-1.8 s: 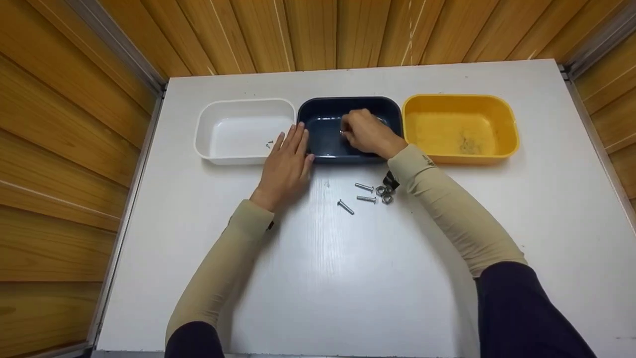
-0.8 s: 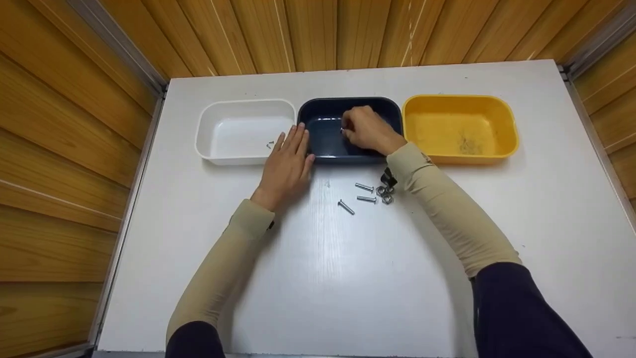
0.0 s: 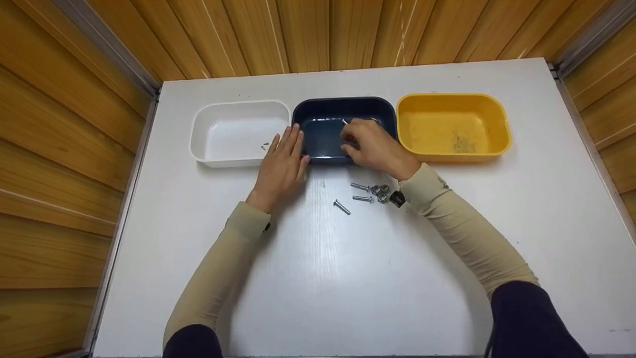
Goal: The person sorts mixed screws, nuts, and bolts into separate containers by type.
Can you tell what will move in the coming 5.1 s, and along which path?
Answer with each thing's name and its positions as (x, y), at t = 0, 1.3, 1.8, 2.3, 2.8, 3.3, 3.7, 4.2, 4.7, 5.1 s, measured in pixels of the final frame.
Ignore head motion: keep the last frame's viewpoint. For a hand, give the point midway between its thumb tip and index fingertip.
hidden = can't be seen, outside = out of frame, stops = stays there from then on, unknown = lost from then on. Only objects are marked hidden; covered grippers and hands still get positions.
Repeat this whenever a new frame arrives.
silver bolt: (342, 207) hidden (341, 208) (339, 208) (341, 198) (341, 187) (340, 176) (341, 166) (342, 152) (342, 141)
right hand: (347, 148) (341, 201) (344, 212) (343, 213) (344, 203) (344, 193) (343, 182) (345, 171) (347, 158) (347, 145)

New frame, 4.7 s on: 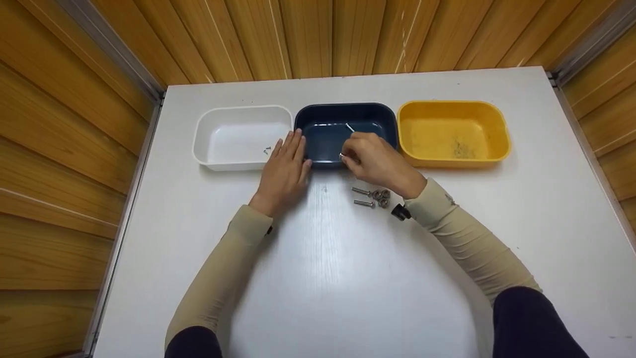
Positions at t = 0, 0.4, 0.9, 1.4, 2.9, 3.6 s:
silver bolt: (344, 156) (344, 146) (344, 138) (344, 137) (351, 133) (351, 133)
right hand: (349, 163) (349, 150) (350, 143) (349, 141) (357, 148) (359, 170)

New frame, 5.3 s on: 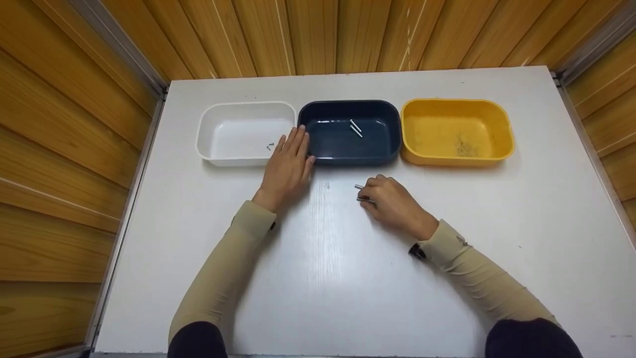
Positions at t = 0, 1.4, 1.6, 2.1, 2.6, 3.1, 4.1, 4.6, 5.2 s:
silver bolt: (366, 200) (362, 178) (363, 164) (355, 139) (348, 132) (348, 134) (320, 149) stops
right hand: (365, 204) (362, 184) (362, 169) (357, 146) (351, 137) (351, 137) (352, 139) (356, 147) (357, 165)

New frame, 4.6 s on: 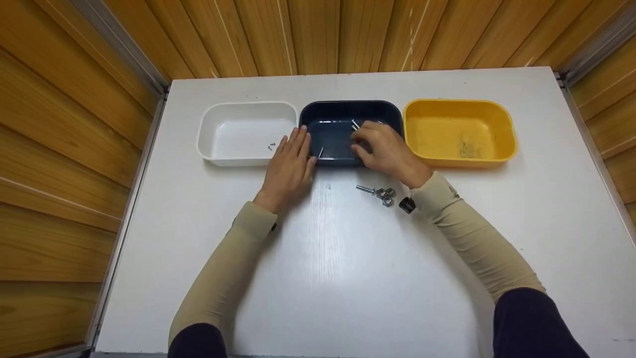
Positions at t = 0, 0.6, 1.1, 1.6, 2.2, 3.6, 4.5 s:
silver bolt: (366, 189) (366, 189) (366, 189) (366, 189) (365, 189) (363, 181) (362, 165)
right hand: (357, 148) (359, 167) (362, 177) (363, 185) (365, 192) (366, 186) (366, 170)

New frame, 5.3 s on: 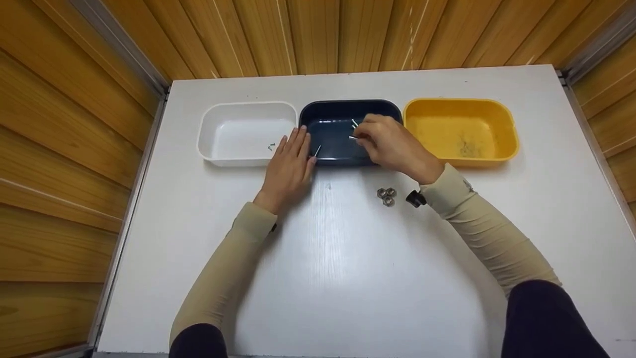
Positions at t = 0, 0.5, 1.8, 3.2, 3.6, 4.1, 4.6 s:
right hand: (360, 144) (359, 133) (357, 135) (398, 143) (422, 143) (460, 141) (491, 139)

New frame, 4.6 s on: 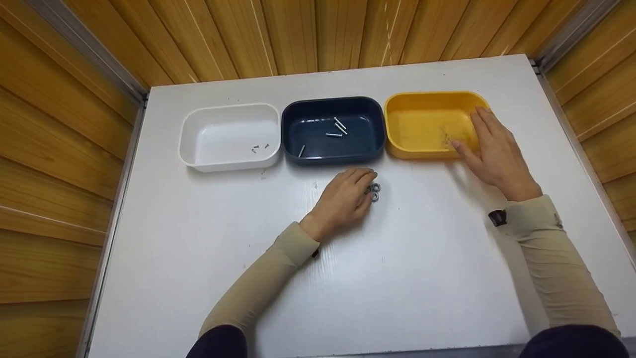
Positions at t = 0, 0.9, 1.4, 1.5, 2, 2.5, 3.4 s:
silver hex nut: (369, 189) (368, 189) (369, 188) (369, 188) (371, 183) (380, 166) (408, 120)
left hand: (379, 186) (372, 194) (372, 193) (371, 193) (371, 185) (382, 169) (412, 123)

